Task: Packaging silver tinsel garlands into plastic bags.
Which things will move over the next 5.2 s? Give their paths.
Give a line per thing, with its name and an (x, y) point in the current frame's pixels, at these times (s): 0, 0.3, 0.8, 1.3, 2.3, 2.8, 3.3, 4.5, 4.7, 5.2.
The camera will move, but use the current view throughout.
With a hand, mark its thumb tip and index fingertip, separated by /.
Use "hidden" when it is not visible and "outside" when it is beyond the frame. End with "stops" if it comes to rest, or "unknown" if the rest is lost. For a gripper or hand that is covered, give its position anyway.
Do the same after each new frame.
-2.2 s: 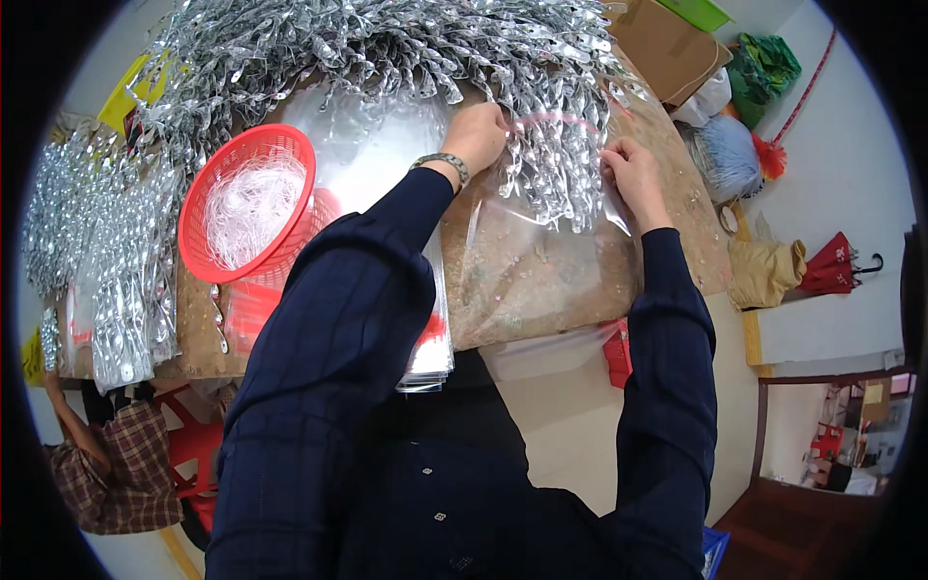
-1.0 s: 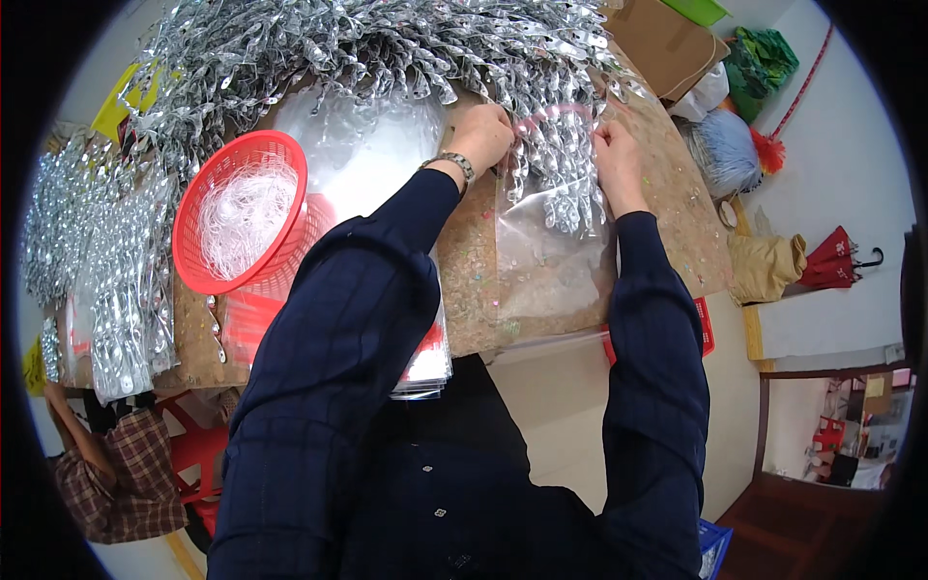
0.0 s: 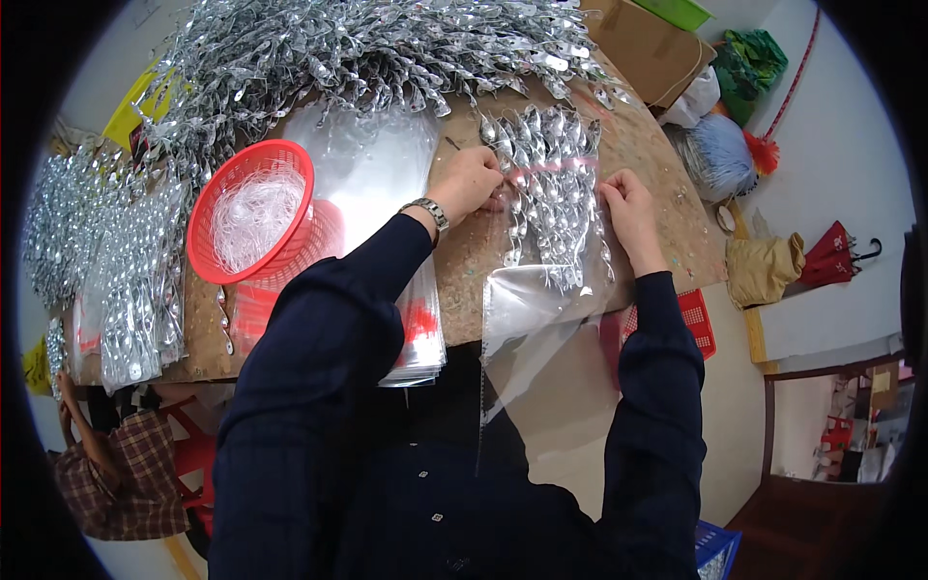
clear plastic bag with red strip: (551, 290) (556, 290) (560, 275) (559, 273) (556, 270) (565, 273) (564, 269) (564, 263) (562, 262) (561, 248)
bunch of silver spiral garlands: (551, 191) (554, 189) (554, 190) (552, 190) (551, 189) (554, 187) (553, 178) (554, 161) stops
left hand: (498, 178)/(502, 179) (505, 170)/(502, 172) (512, 177)/(508, 178) (514, 184)/(511, 183) (510, 180)/(506, 188) (508, 186)/(505, 189) (506, 177)/(505, 177) (507, 161)/(508, 163) (510, 156)/(510, 160) (514, 145)/(513, 146)
right hand: (606, 184)/(607, 190) (612, 177)/(613, 182) (603, 190)/(605, 192) (604, 189)/(607, 190) (614, 205)/(607, 191) (601, 195)/(604, 195) (604, 184)/(609, 185) (615, 179)/(618, 179) (613, 178)/(616, 178) (595, 156)/(597, 158)

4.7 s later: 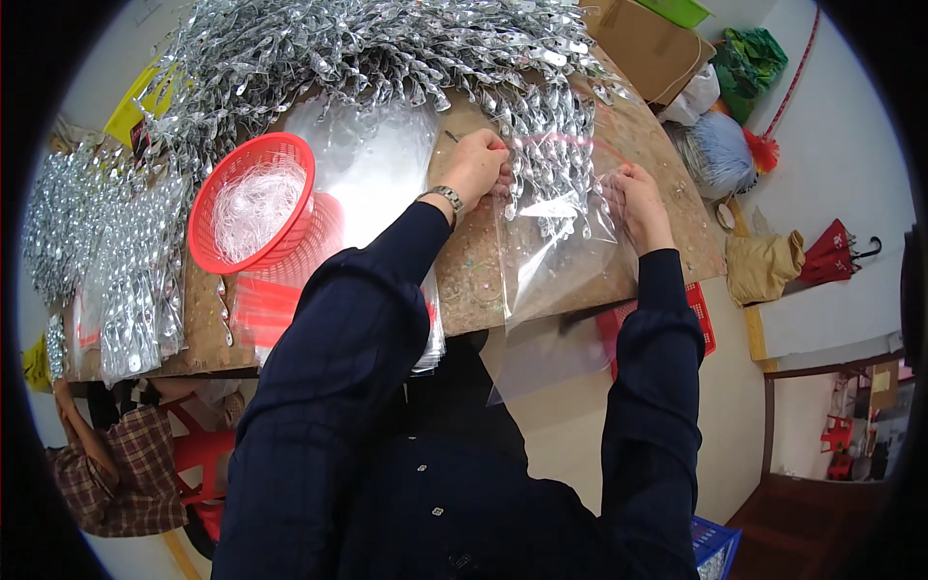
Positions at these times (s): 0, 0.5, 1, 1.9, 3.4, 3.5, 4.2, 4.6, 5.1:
clear plastic bag with red strip: (560, 255) (558, 241) (564, 242) (557, 247) (556, 302) (557, 303) (544, 310) (552, 314) (554, 322)
bunch of silver spiral garlands: (551, 154) (549, 152) (551, 151) (550, 168) (562, 246) (563, 250) (559, 261) (571, 286) (573, 299)
left hand: (507, 150)/(507, 154) (511, 139)/(510, 140) (502, 131)/(504, 135) (520, 140)/(516, 148) (507, 184)/(508, 191) (507, 184)/(507, 191) (504, 183)/(506, 191) (500, 184)/(499, 193) (500, 180)/(500, 186)
right hand: (610, 171)/(613, 172) (592, 150)/(594, 152) (604, 148)/(605, 148) (585, 146)/(586, 150) (541, 155)/(542, 158) (545, 159)/(544, 163) (477, 141)/(480, 124) (505, 150)/(511, 163) (512, 166)/(512, 166)

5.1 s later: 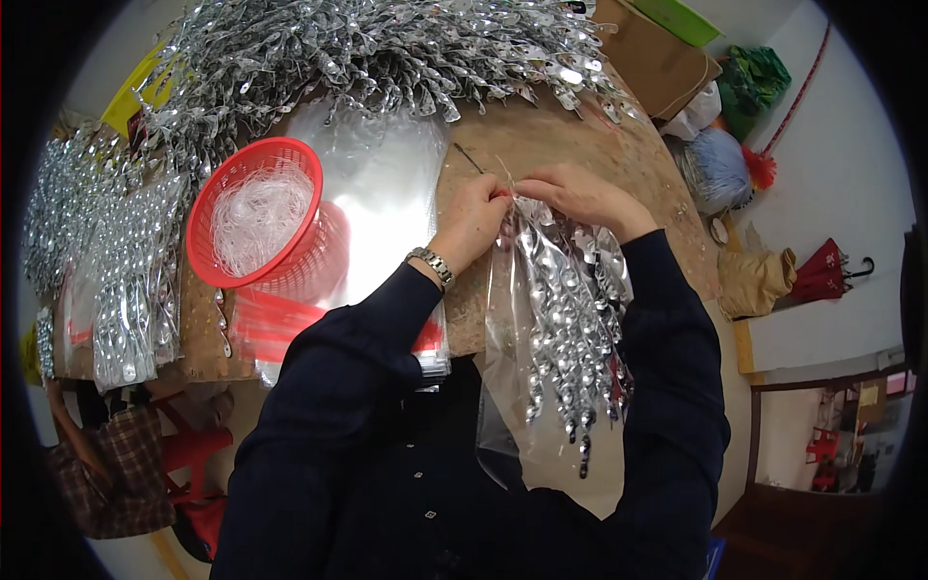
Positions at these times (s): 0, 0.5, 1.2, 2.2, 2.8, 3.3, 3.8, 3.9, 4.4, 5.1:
clear plastic bag with red strip: (555, 341) (556, 328) (567, 319) (561, 492) (527, 480) (538, 486) (562, 482) (553, 484) (410, 562) (180, 320)
bunch of silver spiral garlands: (574, 319) (573, 314) (571, 314) (544, 485) (509, 469) (517, 475) (549, 479) (540, 483) (397, 561) (159, 296)
round red basket of white strings: (260, 216) (260, 216) (260, 216) (260, 216) (252, 219) (483, 204) (504, 210) stops
left hand: (508, 198)/(508, 203) (507, 196)/(505, 203) (510, 197)/(509, 207) (442, 426)/(441, 426) (254, 268)/(251, 257) (451, 254)/(452, 254) (406, 267)/(443, 235) (362, 351)/(409, 306) (242, 470)/(245, 442) unknown
right hand: (522, 184)/(520, 183) (628, 207)/(632, 217) (674, 232)/(668, 234) (728, 471)/(715, 461) (683, 492)/(677, 476) (687, 501)/(686, 479) (751, 473)/(741, 463) (755, 478)/(744, 465) (851, 504)/(841, 497) unknown

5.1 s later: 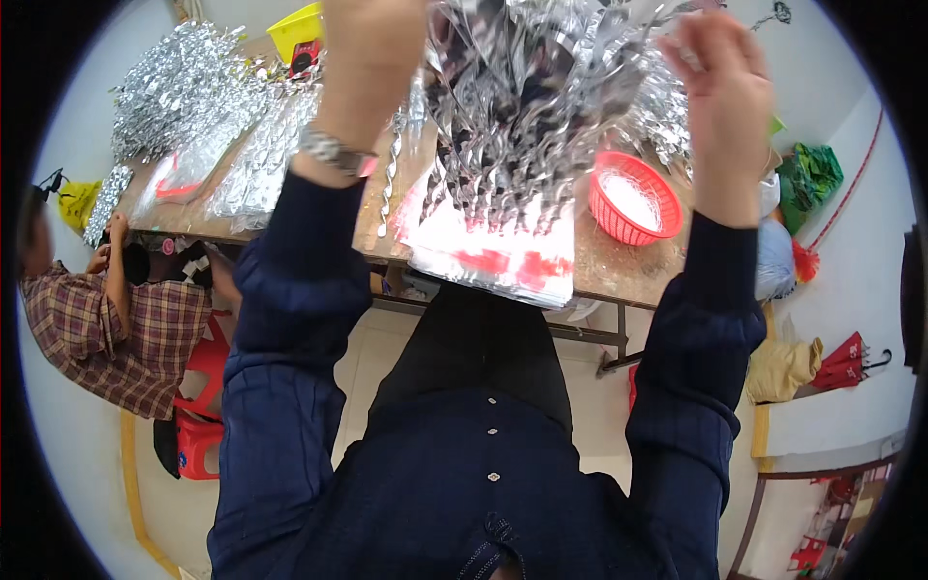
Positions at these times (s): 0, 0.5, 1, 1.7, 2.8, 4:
clear plastic bag with red strip: (515, 123) (506, 135) (496, 137) (501, 130) (502, 118) (495, 184)
bunch of silver spiral garlands: (515, 104) (506, 128) (495, 131) (501, 125) (502, 111) (494, 167)
left hand: outside outside/(448, 1) outside outside outside (430, 233)/(444, 215)
right hand: (711, 17)/(699, 12) (647, 21)/(640, 20) (620, 24)/(616, 25) (629, 23)/(619, 22) (646, 8)/(640, 16) (561, 246)/(557, 239)

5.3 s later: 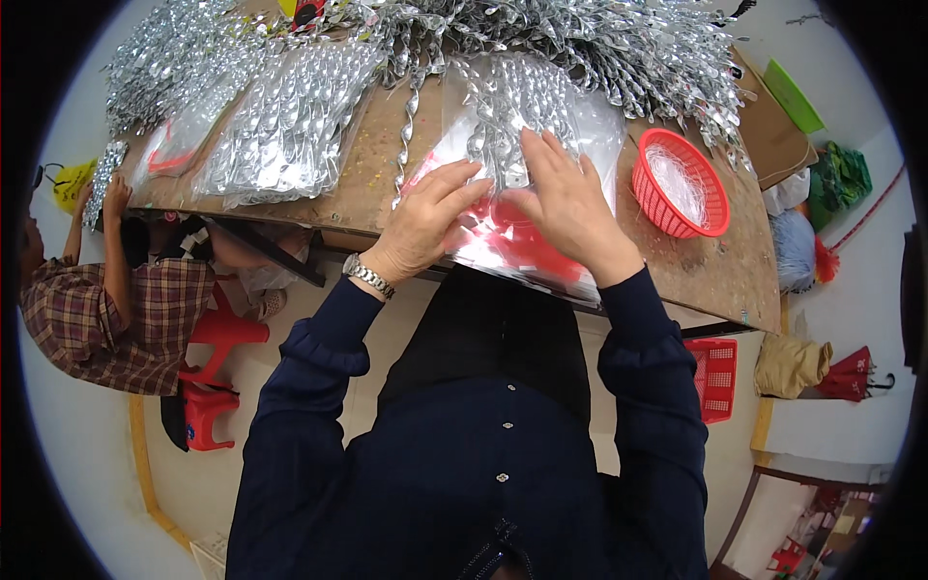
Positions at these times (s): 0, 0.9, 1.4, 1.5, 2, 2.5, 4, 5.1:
right hand: (501, 202)/(523, 138) (500, 214)/(511, 152) (502, 203)/(516, 154) (501, 203)/(507, 156) (520, 186)/(524, 146) (604, 180)/(597, 148) (597, 255)/(600, 231) (612, 227)/(611, 223)

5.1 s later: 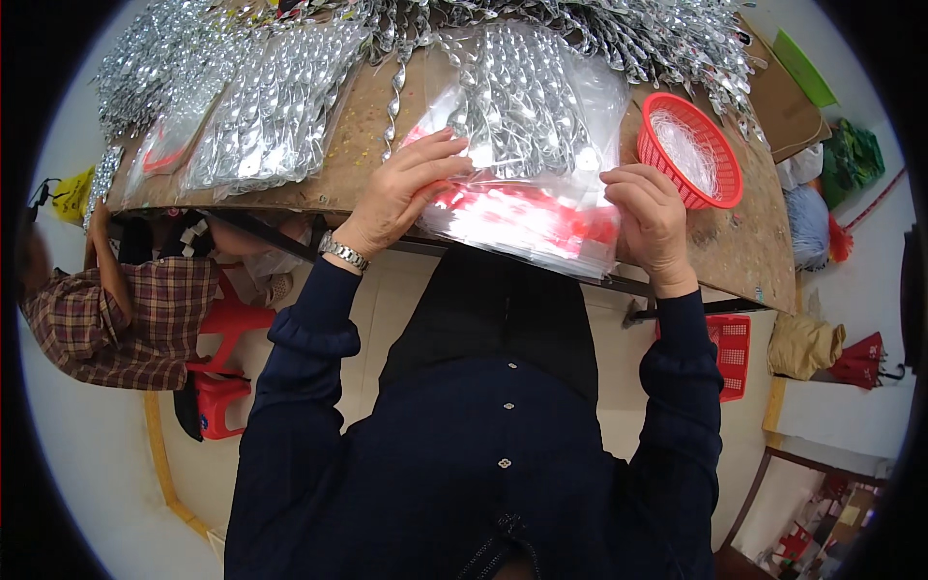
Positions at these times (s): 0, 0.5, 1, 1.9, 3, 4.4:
left hand: (446, 180)/(465, 159) (452, 188)/(471, 164) (431, 205)/(440, 188) (432, 210)/(437, 196) (432, 209)/(438, 200) (434, 209)/(438, 203)
right hand: (616, 198)/(614, 193) (615, 228)/(610, 218) (610, 232)/(595, 217) (440, 222)/(440, 212) (444, 221)/(442, 216) (447, 219)/(446, 214)

